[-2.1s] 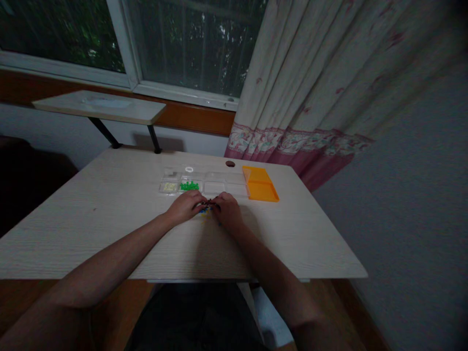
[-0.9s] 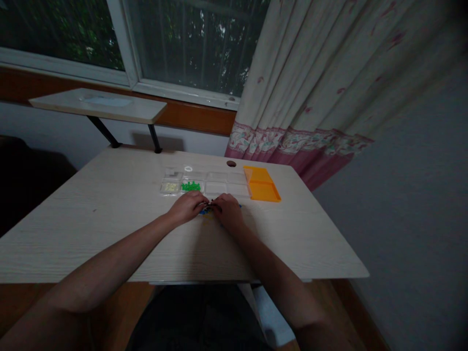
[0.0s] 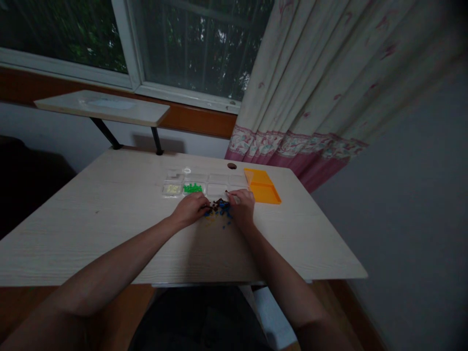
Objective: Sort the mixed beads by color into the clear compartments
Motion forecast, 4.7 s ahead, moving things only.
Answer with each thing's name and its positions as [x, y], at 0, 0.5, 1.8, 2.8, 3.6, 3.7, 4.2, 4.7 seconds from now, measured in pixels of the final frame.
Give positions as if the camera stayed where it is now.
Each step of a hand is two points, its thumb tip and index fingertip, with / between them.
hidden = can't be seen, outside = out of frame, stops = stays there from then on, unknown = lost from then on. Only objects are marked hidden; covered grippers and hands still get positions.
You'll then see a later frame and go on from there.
dark brown bead: hidden hidden hidden [217, 196] [230, 187] [232, 186] [225, 193] [225, 193]
left hand: [208, 209]/[208, 208] [208, 207]/[208, 206] [206, 208]/[202, 205] [207, 200]/[204, 202] [204, 206]/[196, 206] [204, 211]/[191, 210] [207, 210]/[196, 212] [206, 207]/[198, 209]
right hand: [230, 194]/[229, 195] [230, 193]/[228, 193] [231, 192]/[232, 193] [220, 198]/[218, 196] [235, 191]/[234, 191] [237, 190]/[236, 190] [231, 193]/[229, 190] [230, 193]/[228, 191]

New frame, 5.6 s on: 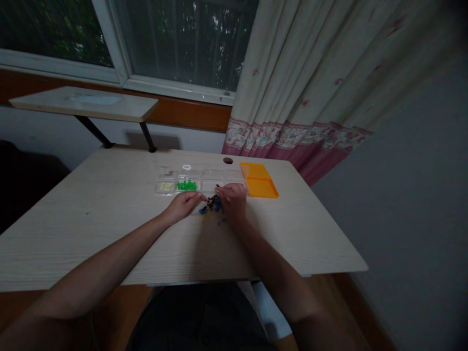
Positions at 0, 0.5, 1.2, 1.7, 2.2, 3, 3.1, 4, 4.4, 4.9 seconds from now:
dark brown bead: [216, 190] [224, 183] [222, 189] [222, 189] [222, 189] [222, 189] [222, 189] [222, 189] [222, 189] hidden
right hand: [219, 191]/[217, 190] [227, 188]/[224, 185] [224, 187]/[223, 187] [206, 202]/[203, 196] [207, 202]/[204, 200] [208, 201]/[206, 201] [209, 200]/[206, 200] [213, 196]/[210, 197] [211, 198]/[208, 198] [214, 195]/[211, 194]

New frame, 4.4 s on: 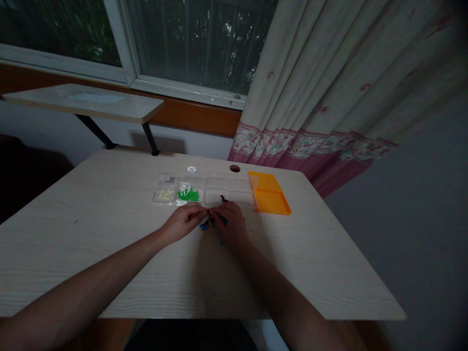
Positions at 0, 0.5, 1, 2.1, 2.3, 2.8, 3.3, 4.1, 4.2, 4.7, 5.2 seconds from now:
left hand: [205, 214]/[208, 217] [205, 215]/[208, 214] [205, 221]/[206, 222] [199, 218]/[206, 215] [202, 220]/[207, 217] [204, 221]/[206, 220] [204, 218]/[202, 219] [204, 215]/[204, 217] [205, 210]/[205, 211] [212, 193]/[213, 194] [211, 193]/[209, 195]
right hand: [213, 213]/[210, 212] [217, 209]/[213, 207] [219, 207]/[215, 206] [219, 221]/[215, 218] [218, 221]/[215, 219] [218, 221]/[216, 220] [218, 222]/[216, 221] [221, 220]/[220, 220] [224, 214]/[223, 213] [223, 193]/[222, 194] [224, 195]/[222, 196]

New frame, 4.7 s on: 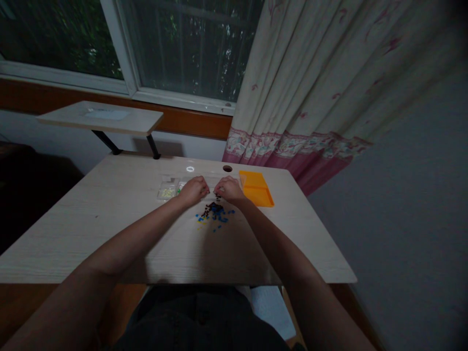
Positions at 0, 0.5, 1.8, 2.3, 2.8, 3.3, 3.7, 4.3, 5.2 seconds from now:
left hand: [207, 191]/[208, 192] [206, 191]/[205, 193] [201, 215]/[201, 216] [202, 216]/[202, 215] [202, 215]/[202, 216] [204, 198]/[203, 199] [205, 190]/[205, 192] [202, 210]/[203, 207] [203, 197]/[201, 197]
right hand: [216, 191]/[215, 192] [217, 192]/[216, 193] [217, 220]/[217, 219] [217, 219]/[215, 219] [217, 218]/[218, 221] [224, 198]/[223, 200] [215, 193]/[215, 195] [226, 197]/[226, 198] [211, 213]/[212, 215]

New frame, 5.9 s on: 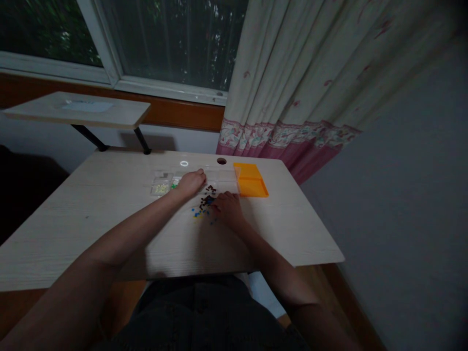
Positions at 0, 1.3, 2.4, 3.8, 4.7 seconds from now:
left hand: [204, 182]/[202, 183] [193, 203]/[193, 205] [200, 206]/[198, 206] [194, 192]/[192, 194] [200, 205]/[200, 204]
right hand: [213, 207]/[213, 208] [206, 185]/[207, 187] [218, 204]/[218, 203] [212, 182]/[212, 184] [222, 197]/[222, 199]

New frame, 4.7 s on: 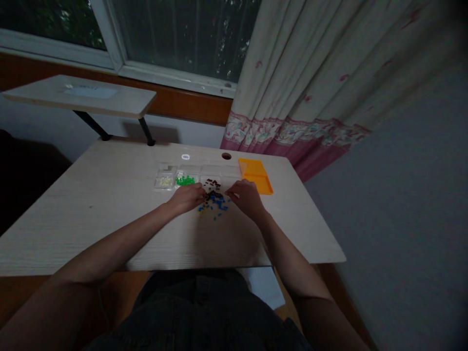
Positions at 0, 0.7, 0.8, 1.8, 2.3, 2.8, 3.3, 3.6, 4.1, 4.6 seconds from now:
left hand: [204, 199]/[204, 198] [197, 193]/[195, 194] [196, 189]/[194, 190] [197, 191]/[192, 194] [197, 196]/[197, 196] [207, 198]/[205, 196] [199, 194]/[198, 193] [202, 184]/[201, 184] [203, 181]/[199, 183] [198, 200]/[200, 197]
right hand: [227, 193]/[227, 194] [210, 200]/[210, 199] [210, 200]/[210, 199] [212, 181]/[212, 182] [222, 177]/[221, 179] [228, 197]/[227, 198] [224, 195]/[224, 196] [225, 193]/[225, 196] [231, 191]/[231, 193] [220, 176]/[221, 177]

